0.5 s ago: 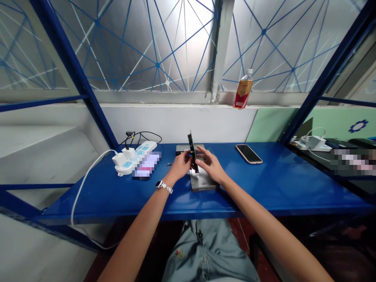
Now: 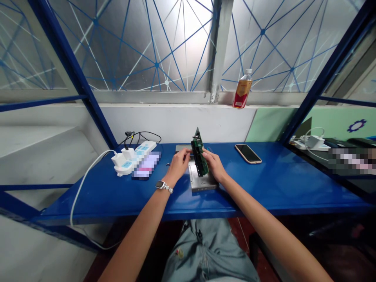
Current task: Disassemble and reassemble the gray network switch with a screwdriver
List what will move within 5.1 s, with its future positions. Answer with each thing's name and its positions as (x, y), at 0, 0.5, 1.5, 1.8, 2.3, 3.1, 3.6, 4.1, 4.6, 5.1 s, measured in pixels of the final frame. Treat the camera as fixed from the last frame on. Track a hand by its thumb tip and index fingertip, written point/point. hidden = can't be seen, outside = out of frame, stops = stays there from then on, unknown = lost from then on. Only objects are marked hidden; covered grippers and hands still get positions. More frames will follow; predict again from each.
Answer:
green circuit board: (199, 154) (200, 152) (183, 150) (189, 154) (185, 152) (191, 154) (196, 152) (202, 151) (193, 156) (196, 155)
left hand: (191, 155)/(193, 153) (195, 160)/(197, 156) (184, 147)/(184, 151) (182, 146)/(187, 150) (175, 145)/(180, 151) (183, 146)/(184, 153) (191, 152)/(190, 148) (190, 150)/(189, 151) (186, 148)/(187, 151) (194, 155)/(192, 151)

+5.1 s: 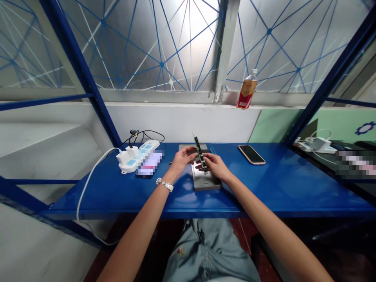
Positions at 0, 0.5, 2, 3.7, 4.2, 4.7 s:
green circuit board: (200, 154) (200, 155) hidden (192, 154) (200, 151) (203, 146)
left hand: (198, 154)/(195, 150) (200, 155)/(201, 153) (201, 165)/(195, 140) unknown

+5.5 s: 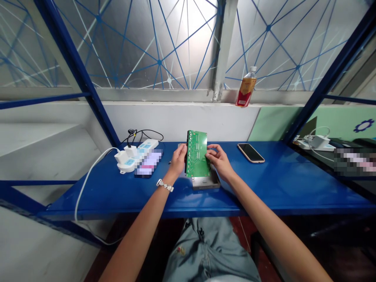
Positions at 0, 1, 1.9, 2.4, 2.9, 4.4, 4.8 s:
left hand: (187, 145)/(191, 151) (187, 151)/(191, 152) (200, 155)/(199, 154) (195, 149)/(194, 147) (191, 147)/(190, 152) (192, 155)/(193, 153) (193, 156)/(194, 152)
right hand: (205, 154)/(209, 149) (200, 163)/(196, 148) (203, 150)/(200, 150) (200, 155)/(198, 148) (204, 153)/(201, 150) (208, 155)/(206, 146) (207, 158)/(203, 147)

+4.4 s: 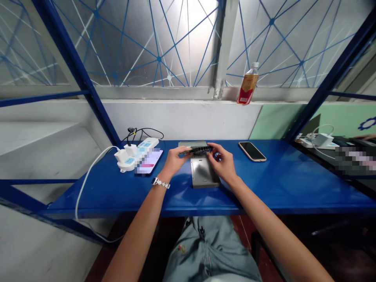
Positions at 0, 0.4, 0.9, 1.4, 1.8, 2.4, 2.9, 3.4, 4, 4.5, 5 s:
green circuit board: (199, 150) (198, 151) (195, 155) (195, 154) (193, 151) (193, 149) (196, 155) (196, 155) (199, 169) stops
left hand: (192, 153)/(193, 152) (194, 155)/(194, 151) (190, 152)/(193, 151) (195, 155)/(194, 152) (189, 148)/(189, 152) (191, 148)/(191, 142) (197, 150)/(192, 144) (188, 145)/(188, 145) (191, 159)/(191, 153) (194, 159)/(192, 154) (196, 159)/(194, 158)
right hand: (208, 154)/(207, 145) (207, 157)/(203, 146) (213, 156)/(211, 151) (212, 155)/(215, 145) (206, 153)/(211, 159) (197, 161)/(202, 169) (200, 170)/(195, 168) (205, 160)/(209, 163) (207, 170)/(212, 172) (209, 172)/(212, 174) (211, 172)/(214, 174)

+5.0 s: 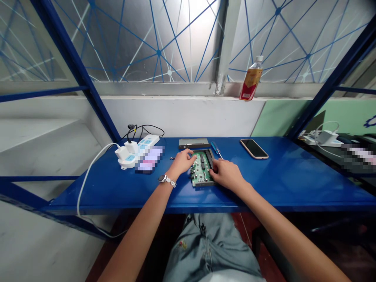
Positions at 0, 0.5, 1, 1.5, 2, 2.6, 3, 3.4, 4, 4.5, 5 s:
blue-handled screwdriver: (217, 152) (217, 152) (217, 152) (218, 151) (223, 149) (227, 135) (227, 138) (223, 139) (224, 132) (201, 126) (199, 127)
left hand: (197, 156)/(195, 156) (194, 154)/(193, 156) (173, 150)/(175, 150) (175, 158)/(175, 158) (180, 152)/(181, 152) (191, 146)/(192, 145) (190, 144)/(192, 145) (190, 144)/(191, 145) (193, 146)/(195, 146) (193, 154)/(195, 151) (193, 154)/(195, 151)
right hand: (212, 170)/(215, 171) (213, 165)/(216, 158) (211, 164)/(212, 161) (214, 155)/(218, 153) (221, 153)/(225, 159) (217, 135)/(216, 140) (214, 136)/(213, 140) (213, 137)/(212, 142) (214, 132)/(211, 137) (198, 134)/(201, 140) (196, 135)/(200, 140)

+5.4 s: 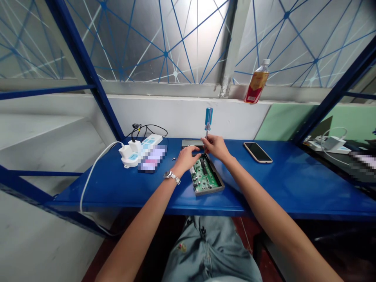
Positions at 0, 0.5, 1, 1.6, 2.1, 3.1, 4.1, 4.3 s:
left hand: (201, 154)/(202, 152) (208, 151)/(205, 153) stops
right hand: (200, 138)/(205, 146) (202, 142)/(202, 144) (204, 144)/(203, 144) (204, 143)/(203, 144) (204, 143)/(204, 142) (204, 142)/(201, 143) (205, 134)/(202, 131) (205, 130)/(203, 131)

